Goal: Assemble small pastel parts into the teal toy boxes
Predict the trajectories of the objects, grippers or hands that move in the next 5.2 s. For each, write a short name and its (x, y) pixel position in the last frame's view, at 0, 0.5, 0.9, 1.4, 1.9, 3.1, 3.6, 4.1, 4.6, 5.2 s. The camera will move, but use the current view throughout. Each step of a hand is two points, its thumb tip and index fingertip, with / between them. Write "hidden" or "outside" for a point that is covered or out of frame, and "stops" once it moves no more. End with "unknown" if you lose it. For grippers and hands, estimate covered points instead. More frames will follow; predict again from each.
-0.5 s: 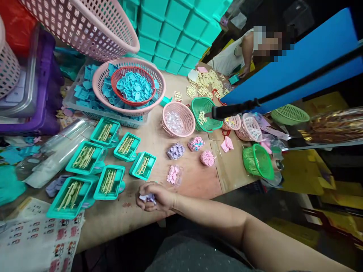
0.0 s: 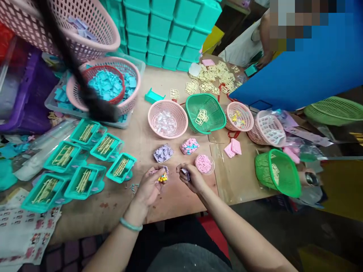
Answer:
handful of purple parts: (185, 174) (222, 143) (260, 134) (252, 138) (217, 154) (173, 162) (226, 181) (203, 169) (195, 165) (178, 147)
small packet of yellow parts: (163, 178) (222, 141) (252, 122) hidden hidden hidden hidden hidden hidden hidden
handful of pink parts: (165, 171) (215, 136) (226, 132) (236, 128) (192, 155) (141, 178) (198, 169) (188, 173) (160, 174) (149, 154)
left hand: (168, 169)/(164, 168) (226, 137)/(224, 135) (260, 116)/(253, 118) (234, 121)/(240, 121) (190, 148)/(194, 147) (148, 171)/(146, 168) (204, 167)/(202, 163) (193, 166)/(188, 163) (162, 166)/(162, 164) (150, 145)/(151, 147)
right hand: (181, 165)/(181, 171) (226, 134)/(218, 142) (272, 125)/(259, 133) (258, 131)/(256, 131) (219, 141)/(215, 147) (176, 148)/(175, 155) (234, 170)/(232, 175) (204, 151)/(206, 161) (199, 149)/(200, 156) (186, 138)/(179, 142)

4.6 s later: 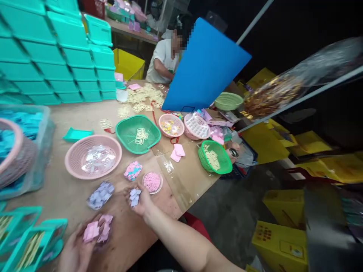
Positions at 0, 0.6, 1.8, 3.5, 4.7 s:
handful of purple parts: (134, 197) (116, 184) (93, 201) hidden hidden
handful of pink parts: (91, 231) (80, 209) (83, 208) hidden hidden
stack of pink lids: (218, 138) (218, 138) (218, 138) (230, 132) (187, 151)
left hand: (91, 220)/(95, 215) (78, 198)/(83, 198) (62, 206)/(80, 198) (190, 158)/(191, 161) (173, 187)/(171, 187)
right hand: (138, 177)/(136, 185) (123, 171)/(117, 178) (87, 209)/(83, 199) (225, 136)/(225, 135) (192, 150)/(191, 148)

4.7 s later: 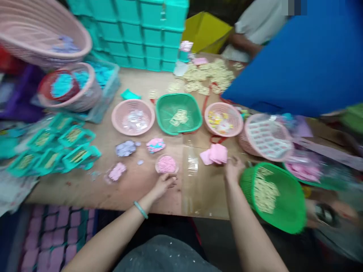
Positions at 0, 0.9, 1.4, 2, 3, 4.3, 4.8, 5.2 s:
clear tray of purple parts: (126, 148) (126, 148) (126, 148) (128, 151) (125, 151) (122, 153) stops
left hand: (177, 179)/(176, 177) (92, 185)/(98, 175) (92, 180)/(97, 176) (128, 160)/(122, 141) (117, 160)/(111, 147) (121, 162)/(113, 147) (117, 160)/(109, 149) (132, 171)/(139, 163)
right hand: (227, 157)/(227, 154) (139, 170)/(135, 165) (140, 166)/(139, 165) (132, 147)/(130, 146) (137, 151)/(133, 149) (134, 150)/(133, 149) (133, 154)/(133, 152) (139, 159)/(137, 156)

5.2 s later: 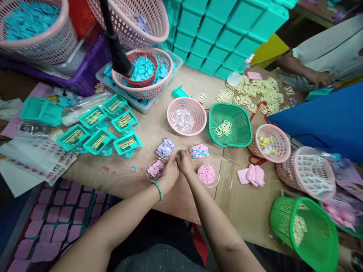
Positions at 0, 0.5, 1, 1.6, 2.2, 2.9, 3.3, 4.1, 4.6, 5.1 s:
tiny blue bits: (134, 168) (134, 168) (134, 168) (127, 171) (119, 175) (124, 177) (124, 175) (125, 182) hidden hidden
teal toy box with yellow parts: (127, 144) (127, 144) (127, 144) (127, 144) (127, 144) (127, 144) (127, 144) (127, 144) (124, 150) (146, 132)
left hand: (175, 170)/(181, 163) (172, 163)/(176, 163) (162, 149)/(161, 149) (136, 181)/(143, 172) (117, 176)/(119, 172) (119, 171)/(129, 166) (119, 165)/(129, 161) (126, 172)/(125, 167) (88, 163)/(96, 170) unknown
right hand: (179, 158)/(177, 155) (180, 154)/(179, 154) (171, 145)/(170, 146) (166, 160)/(163, 159) (134, 185)/(128, 184) (126, 179)/(124, 178) (127, 178)/(121, 171) (129, 181)/(121, 178) (133, 158)/(126, 143) (151, 139)/(148, 124)

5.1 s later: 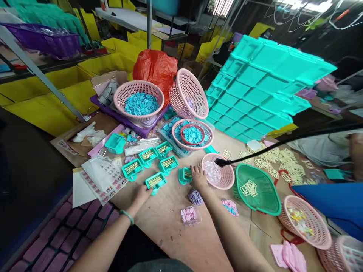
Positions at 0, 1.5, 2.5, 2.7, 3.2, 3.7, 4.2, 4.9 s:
teal toy box with yellow parts: (187, 175) (192, 186) hidden hidden hidden hidden hidden hidden
teal toy box with yellow parts: (164, 149) (172, 165) stops
teal toy box with yellow parts: (148, 156) (169, 184) (167, 187) stops
bundle of clear plastic bags: (142, 147) (142, 147) (144, 148) (145, 144) (77, 141) (75, 139) (82, 140) (82, 141)
empty teal toy box: (115, 143) (115, 143) (115, 143) (115, 143) (115, 143) (115, 143) (116, 148) (105, 127)
right hand: (189, 182)/(188, 168) (177, 164)/(170, 157) (153, 157)/(154, 148) (151, 158)/(153, 149) (90, 161)/(93, 142) (100, 148)/(95, 142) (123, 148)/(122, 150) (107, 150)/(107, 146)

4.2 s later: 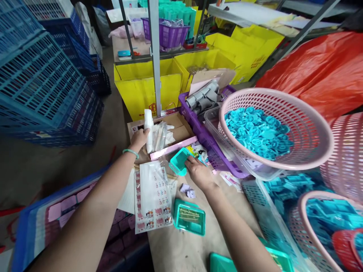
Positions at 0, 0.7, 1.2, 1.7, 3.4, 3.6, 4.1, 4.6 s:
empty teal toy box: (181, 161) (182, 130) stops
empty clear plastic tray: hidden (171, 163) (215, 196) (219, 195) stops
sticker sheets: (153, 196) (153, 196) (153, 195) (154, 199) (156, 136) (156, 133) (160, 120) (121, 75)
lined notepad: (128, 194) (128, 194) (128, 194) (128, 194) (128, 194) (128, 194) (128, 194) (143, 189)
left hand: (148, 129)/(146, 134) (139, 143)/(138, 146) (146, 189)/(136, 190) (143, 190)/(138, 193) (150, 136)/(147, 136) (148, 129)/(146, 130) (157, 119)/(156, 121) (121, 88)/(116, 80)
right hand: (191, 168)/(187, 169) (172, 159)/(173, 153) (211, 197)/(210, 193) (165, 186)/(174, 180) (179, 129)/(175, 126) (178, 134)/(176, 133) (173, 149)/(172, 145) (160, 181)/(157, 179)

